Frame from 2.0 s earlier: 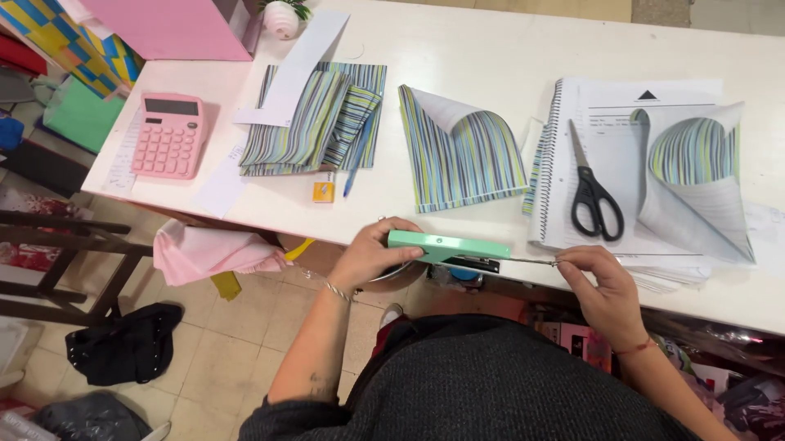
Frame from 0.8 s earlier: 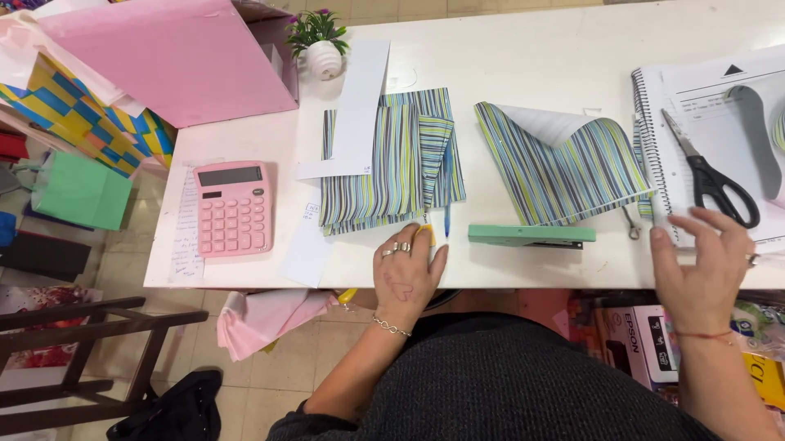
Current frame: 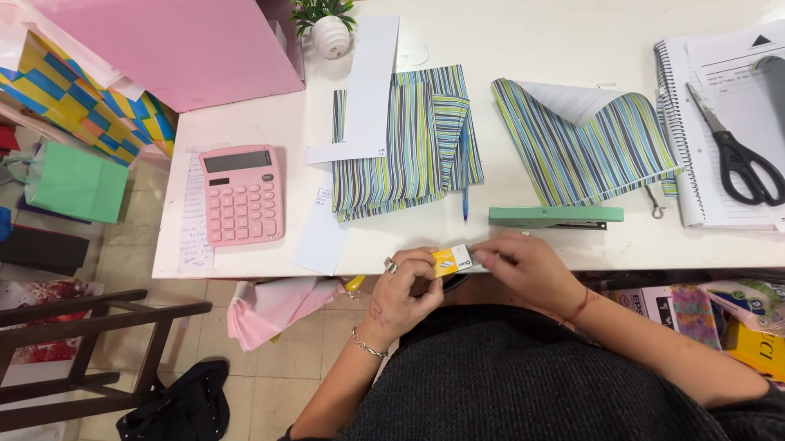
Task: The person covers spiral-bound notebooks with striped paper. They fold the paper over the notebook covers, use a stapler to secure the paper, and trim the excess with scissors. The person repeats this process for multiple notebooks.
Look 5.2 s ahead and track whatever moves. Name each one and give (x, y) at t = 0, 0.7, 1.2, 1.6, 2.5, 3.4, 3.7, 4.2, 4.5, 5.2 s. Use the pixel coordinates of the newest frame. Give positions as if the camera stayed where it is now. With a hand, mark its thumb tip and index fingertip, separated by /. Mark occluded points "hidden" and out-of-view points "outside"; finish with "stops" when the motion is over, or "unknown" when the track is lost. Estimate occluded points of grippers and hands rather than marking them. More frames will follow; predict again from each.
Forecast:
small yellow and white staple box: (451, 260) (453, 259) (440, 245) (444, 240) stops
strip of staples: hidden (475, 262) (495, 259) (529, 282) hidden hidden hidden hidden (428, 314) hidden
left hand: (439, 279)/(431, 279) (443, 275)/(426, 266) (427, 261)/(419, 252) (535, 283)/(544, 273) (563, 273)/(573, 264) (489, 356)/(488, 345) (467, 406)/(466, 394) (419, 428)/(418, 419) (446, 391)/(443, 387) (446, 396)/(443, 395)
right hand: (478, 254)/(472, 252) (482, 262)/(478, 264) (508, 265)/(510, 256) (553, 283)/(549, 273) (625, 254)/(623, 247) (616, 319)/(608, 312) (579, 356)/(572, 351) (456, 411)/(452, 408) (449, 348)/(453, 347) (458, 314)/(461, 313)

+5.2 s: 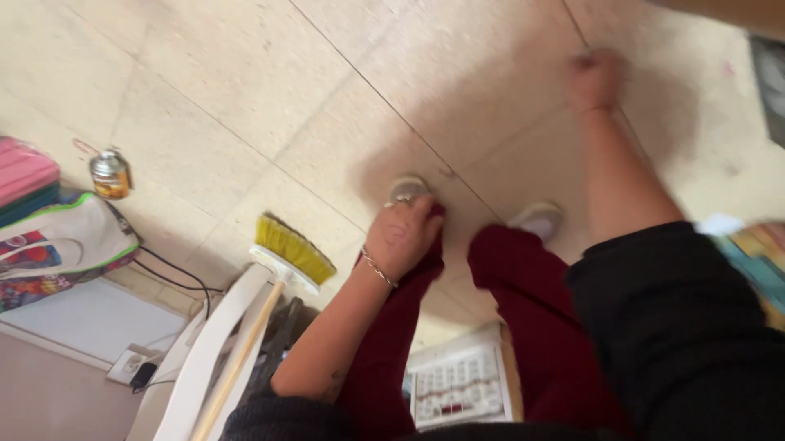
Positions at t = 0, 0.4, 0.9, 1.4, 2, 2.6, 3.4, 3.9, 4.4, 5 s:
left hand: (438, 217)/(432, 206) (581, 362)/(581, 334) unknown
right hand: (571, 57)/(576, 59) (579, 396)/(598, 399) unknown

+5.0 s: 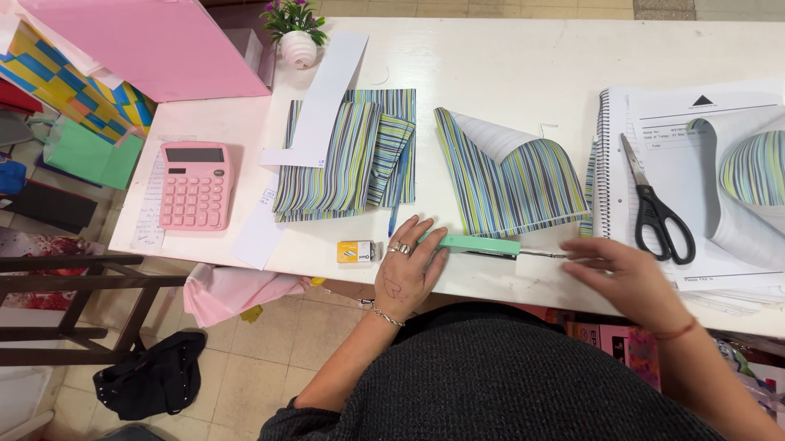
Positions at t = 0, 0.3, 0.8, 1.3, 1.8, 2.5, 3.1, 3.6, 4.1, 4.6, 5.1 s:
mint green plier stapler: (472, 245) (472, 245) (476, 248) (474, 250) (460, 246) (626, 266) (586, 246) (611, 265) (608, 266) (591, 282) (568, 298)
folded striped paper sheet: (510, 174) (510, 174) (510, 174) (510, 174) (510, 174) (505, 182) (498, 186) (481, 220) (512, 209) (482, 177) (479, 161)
left hand: (445, 250)/(443, 230) (445, 251)/(444, 230) (447, 248)/(450, 230) (446, 250)/(448, 231) (387, 264)/(387, 257) (497, 252)/(481, 240) (510, 259)/(501, 251) (476, 294)/(487, 293) (483, 284)/(466, 267) (501, 249)/(501, 236) (510, 227)/(507, 218)
right hand: (568, 272)/(565, 249) (562, 267)/(559, 261) (523, 256)/(514, 253) (537, 245)/(530, 234) (473, 262)/(476, 239) (628, 285)/(598, 262) (575, 264)/(546, 233) (600, 282)/(569, 257) (596, 276)/(568, 246) (569, 304)/(547, 258) (599, 298)/(521, 274)

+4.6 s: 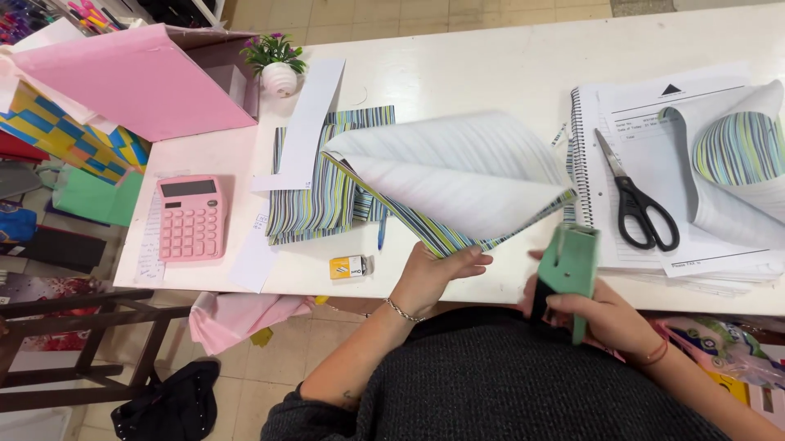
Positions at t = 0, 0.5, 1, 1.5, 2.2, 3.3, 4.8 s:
mint green plier stapler: (567, 276) (547, 292) (541, 276) (522, 257) (546, 246) (569, 237) (644, 185)
folded striped paper sheet: (454, 184) (450, 169) (437, 170) (448, 175) (454, 173) (447, 180) (497, 121)
left hand: (478, 252)/(480, 239) (486, 230)/(483, 222) (471, 234)/(467, 229) (481, 247)/(475, 240) (477, 251)/(472, 242) (469, 254)/(466, 247) (420, 206)/(410, 180)
right hand: (549, 299)/(526, 256) (578, 291)/(503, 274) (547, 313)/(514, 297) (512, 286)/(510, 244) (532, 271)/(528, 235) (557, 264)/(554, 244) (554, 247)/(600, 155)

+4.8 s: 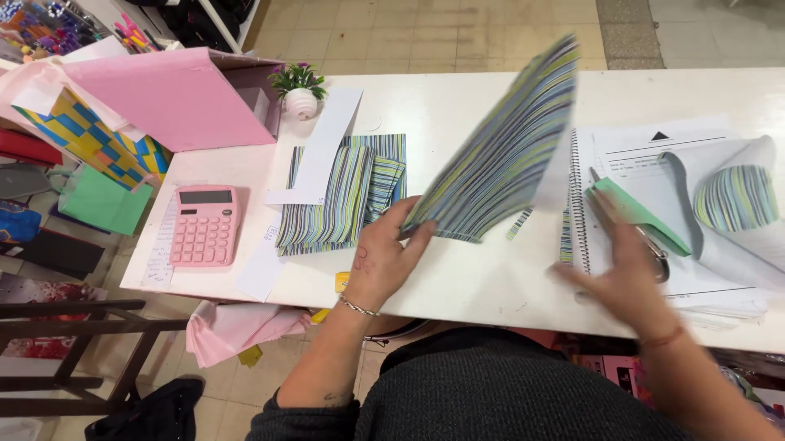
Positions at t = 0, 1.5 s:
folded striped paper sheet: (505, 153) (488, 275)
left hand: (431, 226)/(423, 201) (431, 313)/(433, 310)
right hand: (554, 273)/(598, 190) (546, 339)/(542, 330)

